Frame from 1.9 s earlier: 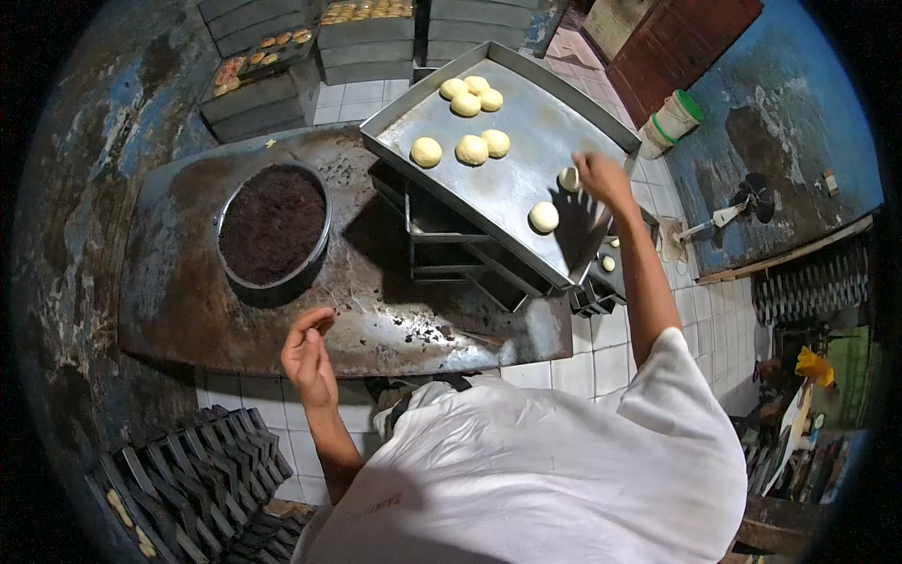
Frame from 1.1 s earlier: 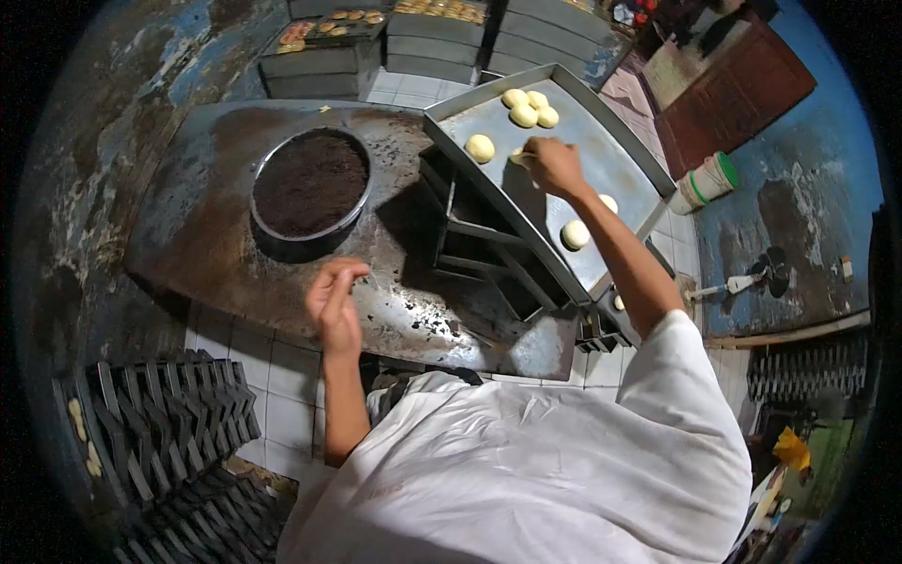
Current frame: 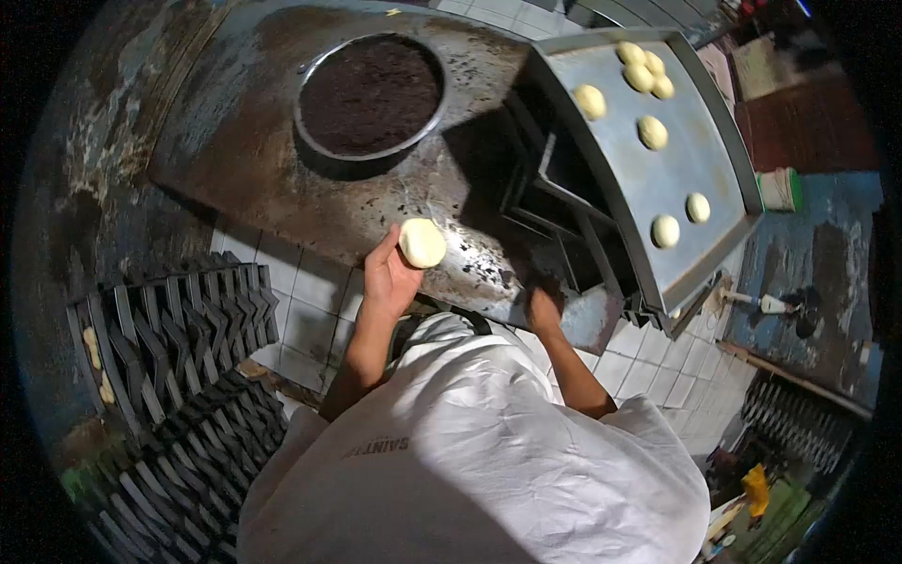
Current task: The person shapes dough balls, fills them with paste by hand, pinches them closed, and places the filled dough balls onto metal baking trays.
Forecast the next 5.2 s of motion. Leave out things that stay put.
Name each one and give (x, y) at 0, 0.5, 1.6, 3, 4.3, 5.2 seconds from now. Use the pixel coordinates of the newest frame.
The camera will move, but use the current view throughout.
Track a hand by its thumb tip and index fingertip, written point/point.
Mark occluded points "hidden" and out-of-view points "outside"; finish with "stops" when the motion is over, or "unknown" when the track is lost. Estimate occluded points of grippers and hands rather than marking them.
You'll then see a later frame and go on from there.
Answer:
pale dough ball: (421, 243) (313, 198) (301, 180) (476, 256) (342, 221) (401, 226)
small metal filling spoon: hidden (523, 287) (321, 137) hidden hidden (498, 336)
left hand: (389, 223)/(413, 216) (290, 184)/(300, 182) (274, 169)/(287, 163) (471, 284)/(480, 242) (304, 204)/(338, 194) (390, 202)/(405, 204)
right hand: (521, 290)/(530, 280) (522, 302)/(535, 286) (350, 144)/(356, 144) (493, 281)/(496, 236) (338, 214)/(351, 199) (402, 235)/(410, 220)

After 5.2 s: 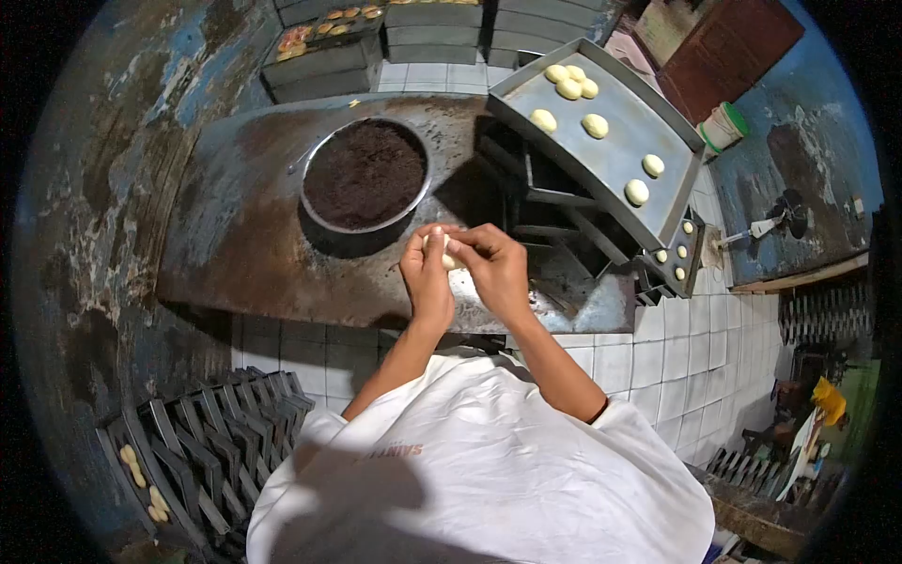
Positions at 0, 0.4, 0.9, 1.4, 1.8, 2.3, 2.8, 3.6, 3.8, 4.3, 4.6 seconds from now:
pale dough ball: (445, 252) (544, 240) (599, 140) (595, 145) stops
pale dough ball: (595, 125) (595, 125) (595, 125) (595, 125) (604, 123) (592, 214) (504, 289) (327, 293) (304, 290) (320, 282) (380, 295)
small metal filling spoon: (552, 299) hidden hidden hidden hidden hidden hidden hidden hidden (348, 223) (367, 217)
left hand: (436, 230)/(447, 230) (549, 212)/(561, 214) (517, 246)/(519, 232) (450, 301)/(453, 292) (507, 249)/(507, 240) (602, 214)/(592, 206) (481, 279)/(498, 269) (299, 285)/(308, 281) (275, 282)/(286, 277) (301, 279)/(309, 272) (359, 288)/(366, 283)
right hand: (454, 250)/(456, 238) (552, 232)/(552, 213) (606, 164)/(602, 134) (575, 141)/(569, 117) (613, 117)/(610, 117) (614, 187)/(600, 196) (550, 293)/(552, 283) (390, 216)/(381, 208) (364, 214)/(362, 211) (366, 221)/(372, 220) (377, 217)/(387, 216)

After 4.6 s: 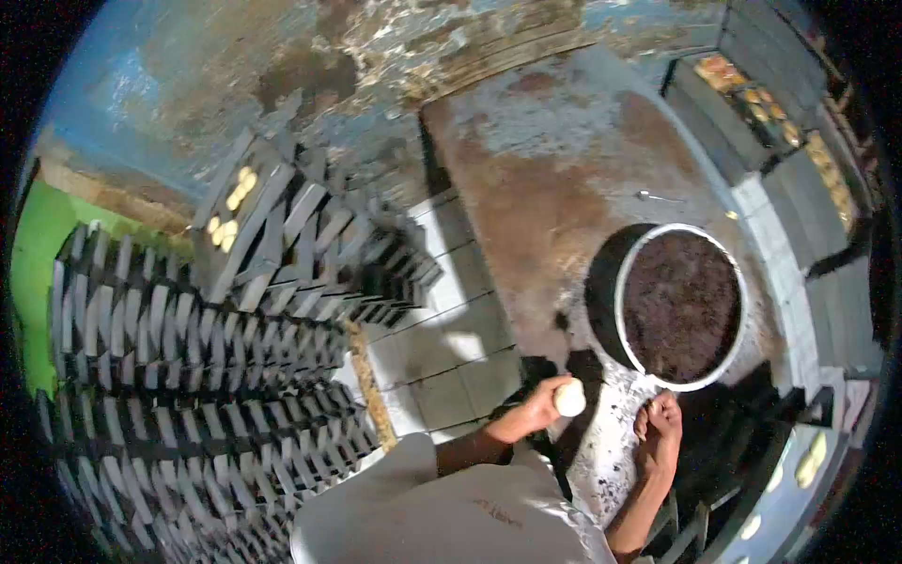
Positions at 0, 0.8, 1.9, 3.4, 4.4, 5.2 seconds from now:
pale dough ball: (569, 398) (625, 520) (589, 488) (634, 513) hidden hidden
small metal filling spoon: (650, 395) (625, 526) hidden hidden hidden hidden
left hand: (569, 377)/(576, 381) (627, 506)/(642, 512) (567, 512)/(588, 492) (643, 538)/(650, 538) outside (535, 483)/(546, 479)
right hand: (653, 405)/(656, 413) (620, 535)/(621, 536) (576, 524)/(594, 510) (617, 563)/outside outside (787, 499)/(801, 492)

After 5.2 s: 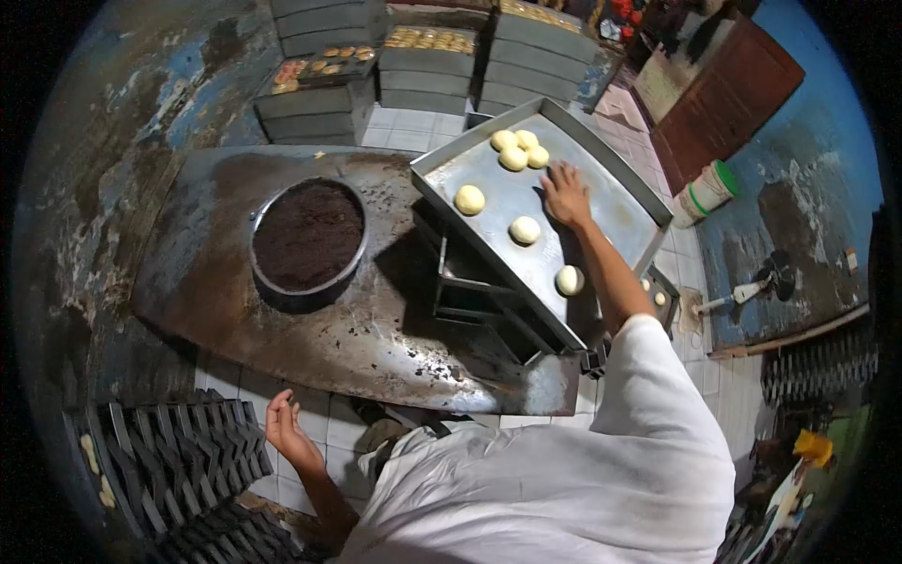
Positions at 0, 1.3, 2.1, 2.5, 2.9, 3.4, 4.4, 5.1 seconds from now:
pale dough ball: (513, 158) (335, 334) (252, 372) (368, 426) (326, 425) (274, 335) (270, 320) (420, 344)
left hand: (281, 404)/(287, 395) (248, 367)/(259, 363) (183, 382)/(189, 379) (295, 446)/(305, 442) (279, 416)/(303, 415) (252, 307)/(264, 311) (239, 306)/(249, 301) (387, 318)/(424, 325)
right hand: (541, 182)/(553, 164) (256, 345)/(257, 351) (176, 368)/(184, 378) (305, 432)/(303, 437) (332, 408)/(317, 412) (471, 381)/(476, 373) (280, 301)/(290, 304) (457, 350)/(453, 342)

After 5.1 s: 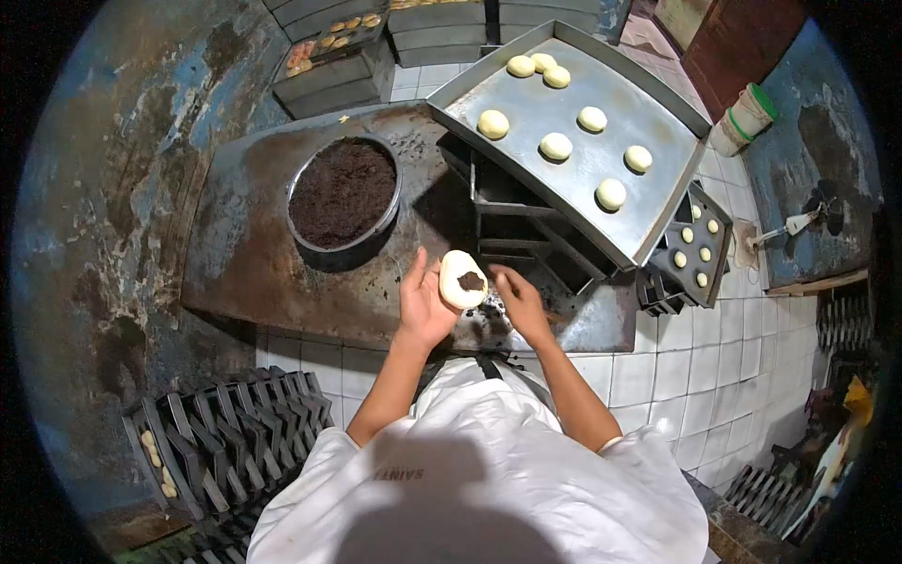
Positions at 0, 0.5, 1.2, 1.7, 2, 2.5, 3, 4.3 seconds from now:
pale dough ball: (462, 279) (427, 256) (377, 270) (372, 285) (369, 273) (403, 268) (486, 260) (612, 92)
left hand: (418, 249)/(458, 252) (412, 282)/(408, 245) (298, 275)/(309, 255) (278, 284)/(297, 271) (294, 281)/(311, 270) (341, 259)/(353, 259) (453, 223)/(486, 239) (350, 276)/(355, 272)
right hand: (500, 279)/(497, 273) (427, 279)/(419, 243) (317, 278)/(325, 268) (298, 291)/(308, 277) (293, 300)/(295, 287) (347, 276)/(352, 267) (460, 248)/(469, 229) (567, 85)/(562, 72)

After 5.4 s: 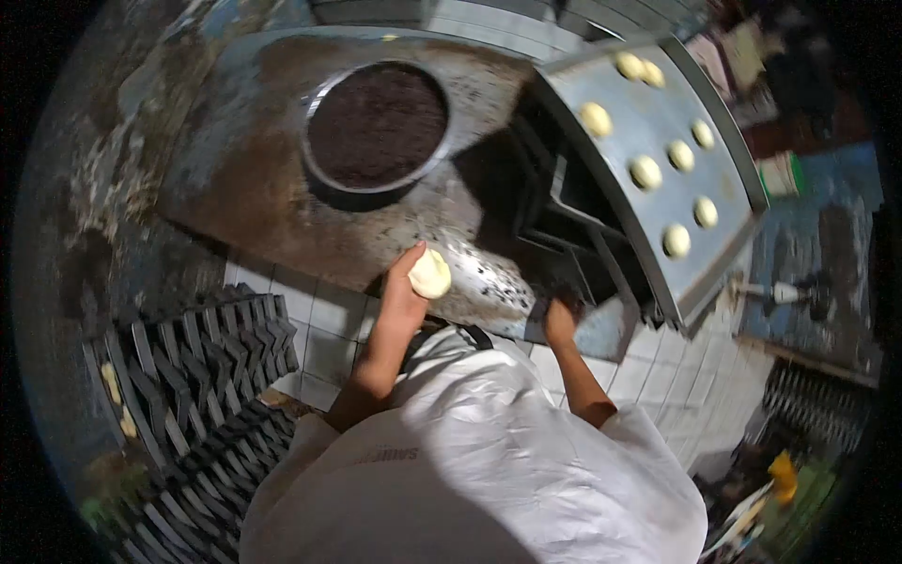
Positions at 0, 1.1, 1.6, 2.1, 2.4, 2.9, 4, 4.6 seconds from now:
pale dough ball: (428, 274) (343, 199) (501, 278) (532, 307) (519, 298) (429, 305) (375, 269) (509, 260)
left hand: (413, 245)/(423, 244) (323, 183)/(340, 179) (465, 233)/(501, 247) (515, 327)/(525, 283) (509, 301)/(497, 257) (418, 295)/(443, 266) (374, 249)/(392, 233) (499, 216)/(512, 236)
right hand: (547, 306)/(552, 289) (376, 223)/(385, 220) (544, 289)/(546, 286) (538, 324)/(548, 287) (530, 325)/(541, 293) (443, 307)/(452, 282) (385, 258)/(400, 248) (510, 263)/(527, 237)

